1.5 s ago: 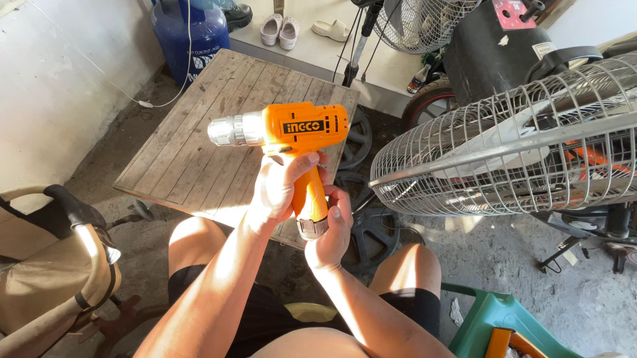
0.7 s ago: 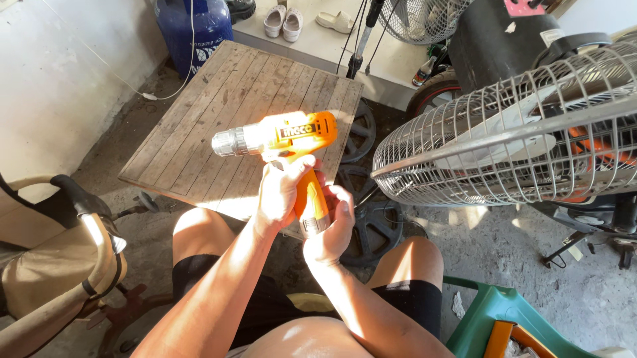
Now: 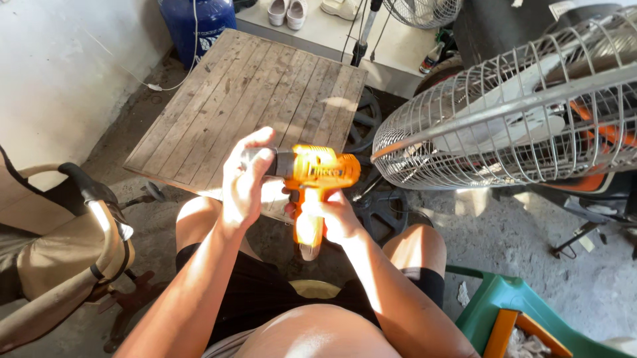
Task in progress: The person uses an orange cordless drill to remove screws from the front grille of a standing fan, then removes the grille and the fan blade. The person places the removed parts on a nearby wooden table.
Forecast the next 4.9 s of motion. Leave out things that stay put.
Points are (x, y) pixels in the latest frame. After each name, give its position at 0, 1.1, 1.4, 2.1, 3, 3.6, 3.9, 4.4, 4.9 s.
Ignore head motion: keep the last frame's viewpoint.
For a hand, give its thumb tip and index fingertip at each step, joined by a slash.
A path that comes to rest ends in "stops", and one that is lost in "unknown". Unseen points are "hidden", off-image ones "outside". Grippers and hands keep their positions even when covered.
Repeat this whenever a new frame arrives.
orange cordless drill: (312, 179) (542, 321) (509, 305) (490, 287) (488, 290) (502, 295) (524, 294) (533, 298) (516, 294)
left hand: (271, 153)/(272, 135) (576, 301)/(568, 296) (533, 292)/(528, 286) (505, 297)/(503, 288) (501, 282)/(499, 273) (527, 291)/(523, 282) (576, 341)/(572, 330) (566, 345)/(565, 335) (529, 308)/(529, 299)
right hand: (312, 209)/(299, 181) (447, 326)/(467, 308) outside outside outside outside outside/(549, 352) outside (518, 342)/(518, 337)

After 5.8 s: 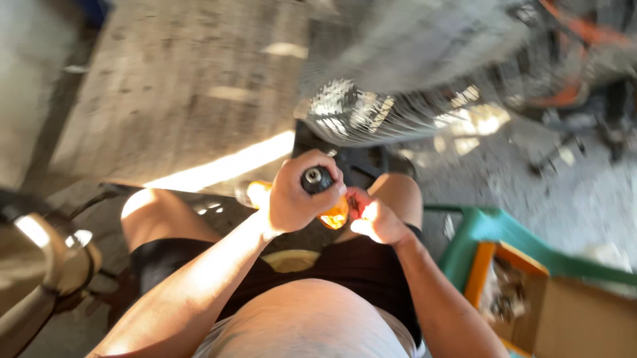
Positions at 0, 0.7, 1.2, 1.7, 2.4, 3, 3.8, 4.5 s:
orange cordless drill: (320, 195) (265, 122) (274, 116) (269, 90) (260, 107) (264, 111) (278, 115) (283, 120)
left hand: (342, 187)/(334, 178) (222, 103)/(230, 104) (237, 101)/(247, 103) (211, 85)/(230, 84) (211, 71)/(214, 73) (213, 67)/(219, 71) (238, 87)/(244, 92) (240, 103)/(253, 108)
right hand: (349, 227)/(335, 198) (252, 141)/(249, 137) (262, 131)/(261, 131) (262, 109)/(261, 112) (259, 123)/(256, 122) (261, 122)/(259, 125) (262, 127)/(267, 126) (277, 138)/(277, 139)

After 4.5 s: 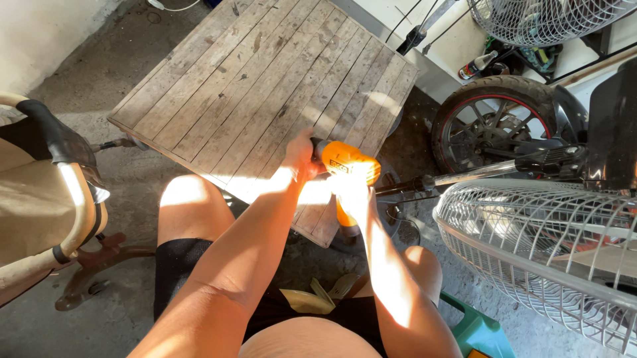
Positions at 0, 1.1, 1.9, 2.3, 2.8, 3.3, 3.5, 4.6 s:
orange cordless drill: (346, 167) (280, 207) (304, 209) (319, 222) (325, 214) (324, 214) (335, 230) (349, 212)
metal screwdriver bit: hidden hidden hidden (346, 222) (345, 203) (343, 173) (307, 147) (278, 136)
left hand: (310, 131)/(320, 140) (292, 199)/(299, 181) (320, 240)/(323, 195) (338, 259)/(340, 211) (341, 241)/(349, 204) (350, 232)/(354, 207) (356, 209)/(349, 186) (308, 136)/(322, 154)
right hand: (336, 184)/(334, 183) (364, 177)/(347, 161) (332, 197)/(330, 188) (352, 216)/(342, 218) (350, 200)/(338, 201) (321, 229)/(319, 187) (335, 195)/(326, 161) (317, 224)/(328, 198)

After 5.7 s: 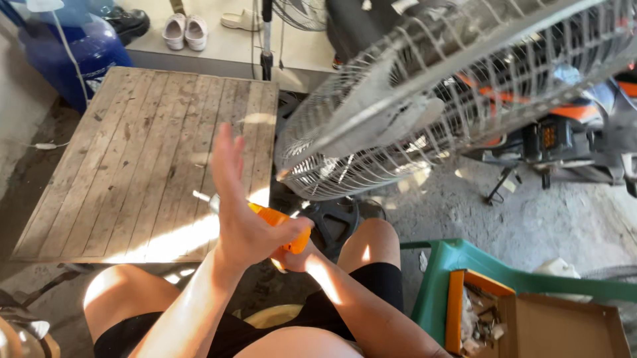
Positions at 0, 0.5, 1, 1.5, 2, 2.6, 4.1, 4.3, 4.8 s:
orange cordless drill: (279, 224) (341, 262) (536, 261) (517, 174) (503, 200) (516, 212) (545, 222) (543, 213) (563, 207)
metal screwdriver bit: (201, 196) (281, 244) (476, 179) (490, 80) (464, 109) (488, 127) (538, 131) (545, 120) (562, 92)
standing fan with wire grille: (448, 94) (390, 91) (364, 53) (352, 78) (344, 86) (337, 79) (379, 77) (386, 78) (387, 64)
left hand: (305, 223)/(227, 140) (259, 111)/(227, 35) (212, 56)/(205, 8) (197, 1)/(205, 18) (196, 9)/(218, 23) (182, 39)/(218, 36) (181, 63)/(217, 52) (180, 9)/outside (317, 59)/outside
right hand: (264, 250)/(259, 229) (345, 281)/(337, 266) (505, 269)/(492, 233) (501, 189)/(504, 141) (484, 215)/(482, 167) (499, 232)/(497, 184) (535, 234)/(548, 176) (535, 220)/(547, 169) (539, 222)/(566, 157)

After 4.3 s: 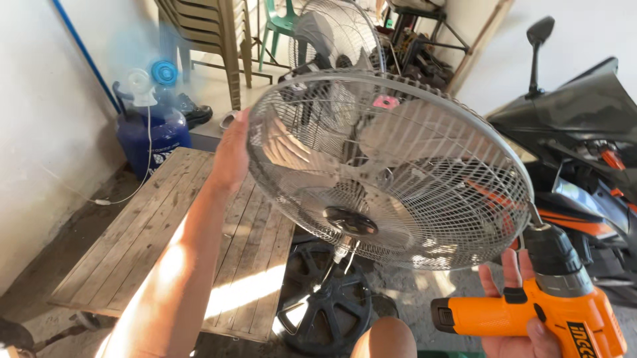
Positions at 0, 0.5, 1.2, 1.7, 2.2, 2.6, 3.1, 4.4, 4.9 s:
orange cordless drill: (545, 308) (555, 301) (344, 315) (497, 356) (415, 243) (440, 42) (485, 96) (467, 101) (464, 98)
metal screwdriver bit: (535, 215) (537, 192) (272, 275) (428, 219) (538, 123) (617, 176) (573, 193) (560, 192) (561, 191)
standing fan with wire grille: (383, 169) (368, 161) (356, 151) (491, 191) stops
left hand: (237, 113)/(259, 105) (326, 153)/(290, 72) (228, 144)/(250, 128) (309, 203)/(304, 187) (413, 265)/(419, 217) (477, 75)/(479, 64) (526, 112)/(509, 118) (513, 113)/(500, 119) (514, 112)/(493, 115)
right hand: (536, 314)/(547, 262) (531, 314)/(554, 250) (336, 335)/(334, 311) outside/(465, 292) (490, 333)/(539, 247) (518, 211)/(526, 190) (517, 207)/(521, 200) stops

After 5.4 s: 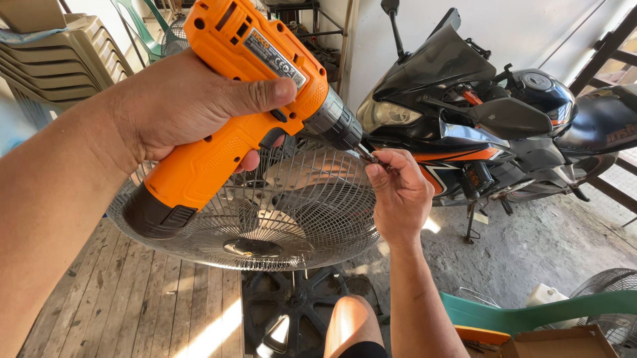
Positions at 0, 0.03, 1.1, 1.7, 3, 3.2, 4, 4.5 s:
orange cordless drill: (244, 104) (244, 105) (235, 107) (238, 102) (237, 102) (236, 102) (235, 99) (227, 116)
left hand: (285, 95)/(296, 96) (286, 93)/(297, 95) (272, 93)/(289, 94) (280, 79)/(298, 97) (282, 83)/(291, 104) (280, 84)/(287, 106) (273, 77)/(290, 100) (258, 100)/(282, 104)
right hand: (368, 167)/(373, 154) (368, 167)/(373, 154) (366, 162)/(370, 154) (364, 166)/(387, 135) (361, 159)/(369, 147) (360, 159)/(369, 146) (360, 159)/(369, 144) (346, 141)/(354, 131)

